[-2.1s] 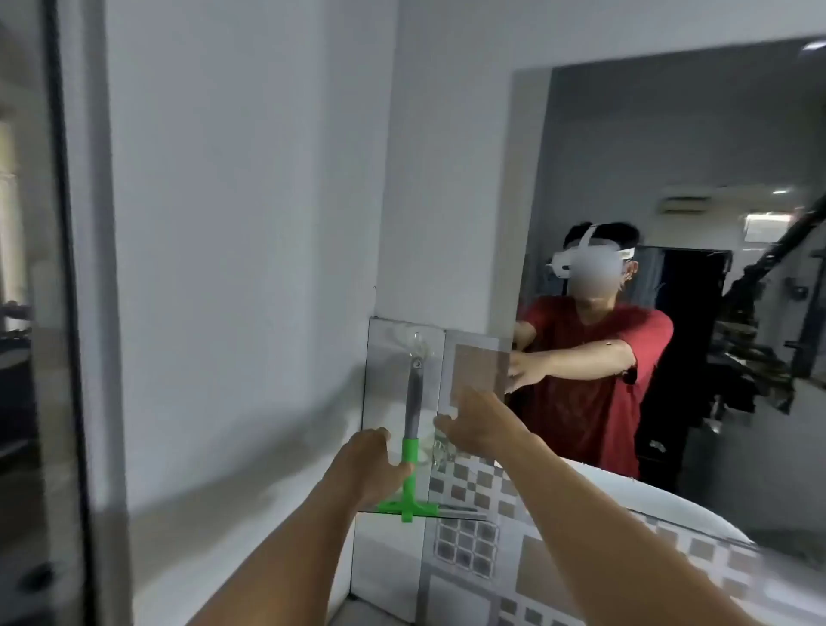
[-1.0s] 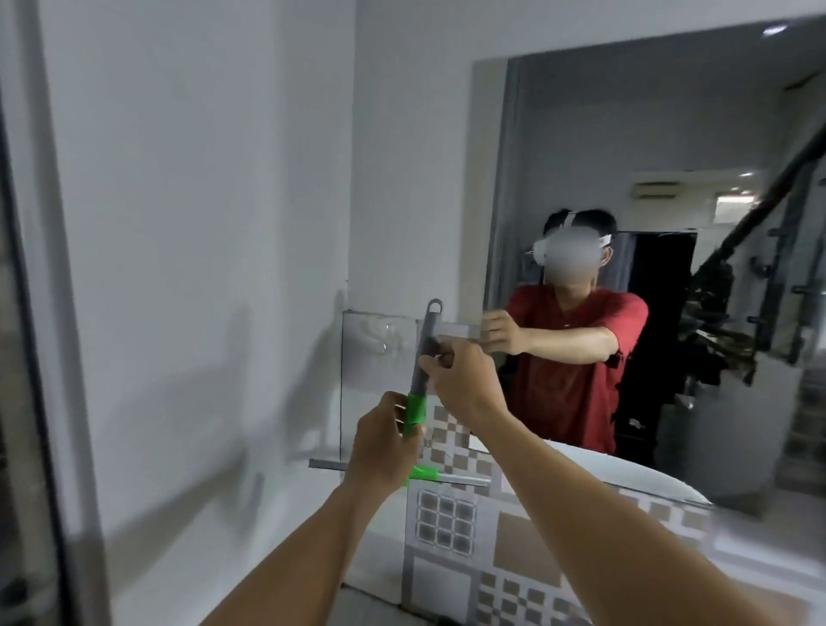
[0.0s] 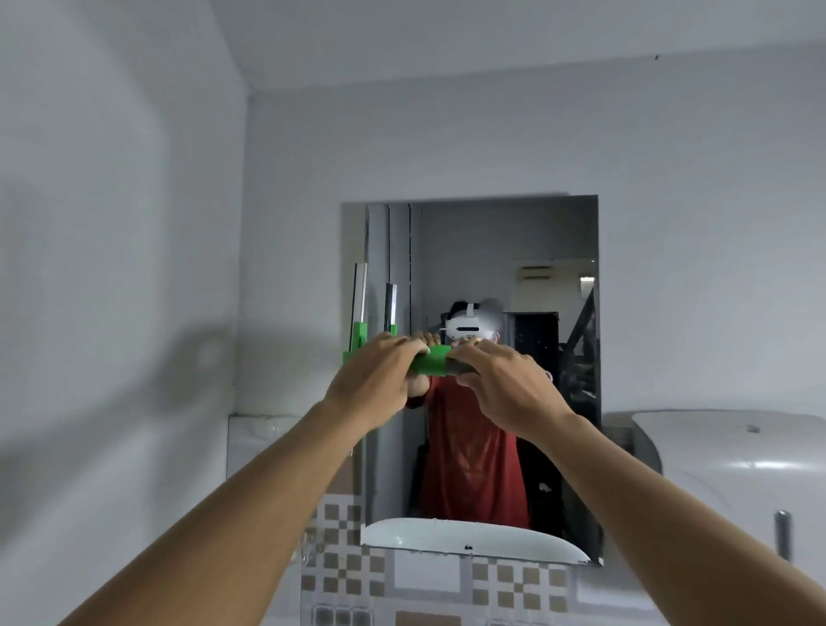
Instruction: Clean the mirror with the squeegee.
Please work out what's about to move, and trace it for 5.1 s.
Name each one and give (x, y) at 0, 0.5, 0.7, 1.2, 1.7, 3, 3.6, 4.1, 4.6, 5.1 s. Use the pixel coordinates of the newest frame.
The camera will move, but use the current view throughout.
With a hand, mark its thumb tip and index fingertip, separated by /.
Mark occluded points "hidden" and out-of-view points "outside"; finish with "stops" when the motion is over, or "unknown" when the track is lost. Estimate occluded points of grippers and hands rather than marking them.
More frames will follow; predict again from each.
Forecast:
green and grey squeegee: (427, 360) (417, 288) (416, 280) (423, 275) (500, 275) (516, 351) (423, 365) (464, 375) (549, 385) (537, 461)
left hand: (412, 369)/(424, 350) (415, 426)/(421, 375) (407, 425)/(420, 373) (405, 424)/(419, 372) (402, 434)/(419, 376) (395, 472)/(399, 421) (393, 484)/(396, 430) (393, 489)/(392, 438) (401, 384)/(398, 350) (407, 356)/(411, 313)
right hand: (460, 372)/(449, 351) (468, 293)/(437, 267) (471, 286)/(430, 254) (478, 277)/(437, 251) (545, 305)/(523, 261) (507, 406)/(532, 353) (423, 421)/(438, 374) (531, 417)/(488, 367) (599, 442)/(565, 379) (527, 535)/(555, 471)

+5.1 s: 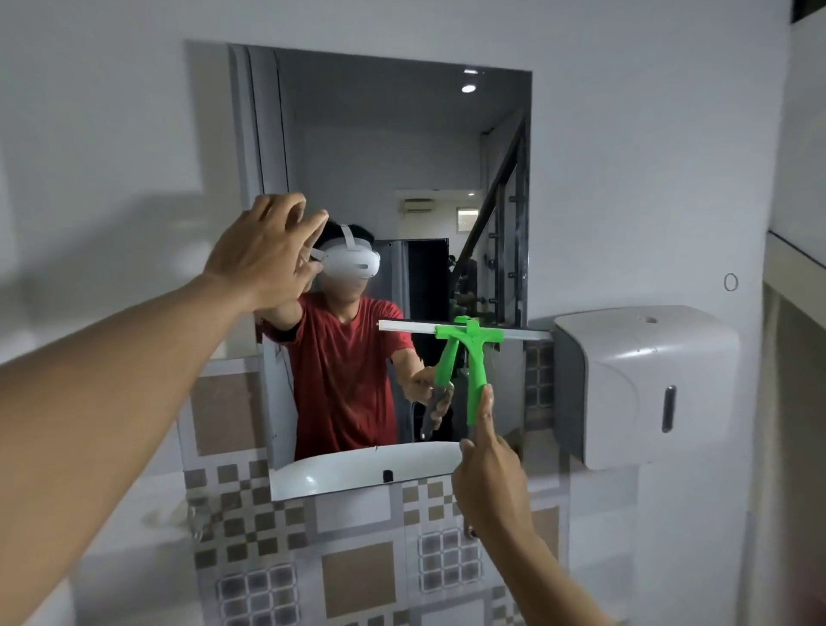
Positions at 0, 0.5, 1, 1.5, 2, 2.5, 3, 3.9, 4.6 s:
green and grey squeegee: (478, 374) (383, 376) (355, 376) (428, 358) (500, 396) (428, 444) (338, 454) (479, 459) (479, 512)
left hand: (314, 269)/(315, 212) (303, 252)/(309, 195) (302, 254)/(309, 199) (305, 279)/(304, 231) (327, 330)/(327, 269) (313, 322)/(320, 262) (311, 317)/(319, 262) (360, 378)/(363, 323) (369, 396)/(375, 344)
right hand: (467, 451)/(497, 382) (344, 425)/(396, 380) (389, 456)/(370, 385) (493, 399)/(451, 352) (526, 472)/(520, 399) (395, 508)/(443, 450) (365, 533)/(357, 457) (538, 509)/(504, 453) (499, 597)/(502, 516)

